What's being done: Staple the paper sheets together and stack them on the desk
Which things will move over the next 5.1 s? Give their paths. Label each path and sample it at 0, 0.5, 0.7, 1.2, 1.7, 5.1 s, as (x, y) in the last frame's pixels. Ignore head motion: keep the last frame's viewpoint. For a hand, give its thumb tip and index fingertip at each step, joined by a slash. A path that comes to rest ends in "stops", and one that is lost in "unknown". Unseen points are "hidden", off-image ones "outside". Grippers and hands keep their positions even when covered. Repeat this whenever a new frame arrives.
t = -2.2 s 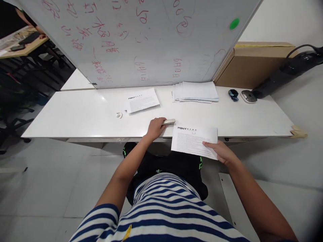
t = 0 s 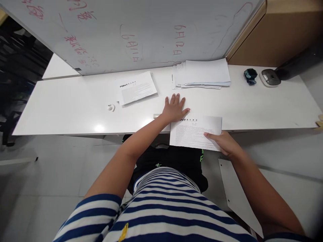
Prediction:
left hand: (189, 110)/(186, 99) (190, 109)/(184, 99) (189, 108)/(184, 100) (186, 99)/(182, 98) (188, 102)/(184, 102) (145, 103)/(151, 110)

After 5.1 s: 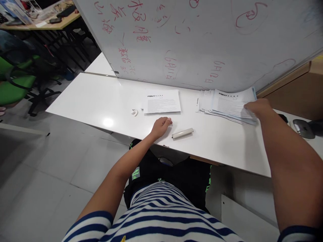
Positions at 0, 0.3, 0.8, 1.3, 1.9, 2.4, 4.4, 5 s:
printed PONY paper sheet: (163, 101) (163, 101) (163, 101) (163, 101) (163, 101) (164, 100) (198, 139) (200, 138)
left hand: (170, 118)/(172, 125) (170, 118)/(172, 125) (170, 118)/(172, 125) (170, 118)/(171, 125) (170, 121)/(171, 125) (160, 113)/(161, 105) unknown

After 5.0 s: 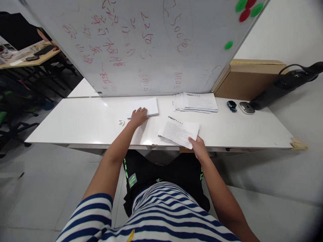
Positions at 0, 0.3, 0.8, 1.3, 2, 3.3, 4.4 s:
printed PONY paper sheet: (181, 131) (181, 131) (181, 130) (181, 131) (181, 130) (181, 131) (216, 128)
blank white paper sheet: (143, 107) (144, 107) (144, 107) (144, 108) (145, 106) (153, 106) (172, 119)
left hand: (148, 117)/(148, 110) (146, 116)/(148, 112) (144, 115)/(145, 117) (142, 119)/(144, 120) (147, 113)/(145, 115) (146, 111)/(145, 115) (168, 131)/(168, 131)
right hand: (188, 137)/(187, 134) (188, 137)/(187, 134) (188, 137)/(188, 134) (188, 137)/(187, 134) (188, 137)/(187, 134) (188, 137)/(187, 135) (214, 139)/(218, 136)

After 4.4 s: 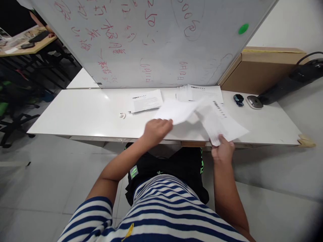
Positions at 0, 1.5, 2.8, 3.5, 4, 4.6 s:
printed PONY paper sheet: (221, 122) (218, 136) (189, 151) (171, 140) (160, 129) (165, 129)
blank white paper sheet: (178, 110) (194, 136) (190, 147) (173, 135) hidden hidden
left hand: (170, 124)/(170, 124) (202, 152)/(197, 148) (173, 147)/(164, 141) (151, 139)/(153, 135) (149, 128)/(148, 122) (154, 128)/(152, 126)
right hand: (217, 134)/(222, 131) (226, 144)/(228, 140) (201, 157)/(199, 150) (180, 148)/(180, 141) (166, 134)/(169, 128) (171, 135)/(172, 127)

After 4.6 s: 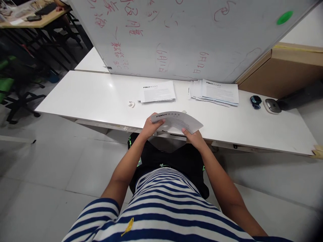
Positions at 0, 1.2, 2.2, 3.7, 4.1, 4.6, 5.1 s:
printed PONY paper sheet: (177, 122) (178, 124) (179, 123) (199, 140) stops
left hand: (166, 120)/(163, 118) (168, 121)/(168, 119) (168, 121)/(169, 119) (179, 118)/(181, 116) (195, 110)/(191, 110) (196, 111)/(190, 110) (196, 113)/(190, 110)
right hand: (182, 129)/(182, 121) (188, 127)/(187, 130) (187, 128)/(186, 128) (208, 144)/(207, 141) (208, 144)/(208, 142) stops

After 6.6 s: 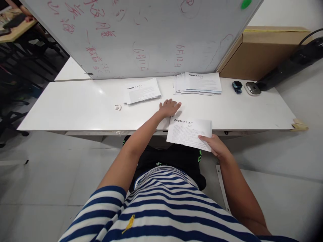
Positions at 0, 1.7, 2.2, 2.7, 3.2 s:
printed PONY paper sheet: (190, 133) (219, 81) (209, 81) (202, 81) (202, 82)
right hand: (198, 137)/(197, 135) (230, 86)/(230, 85) unknown

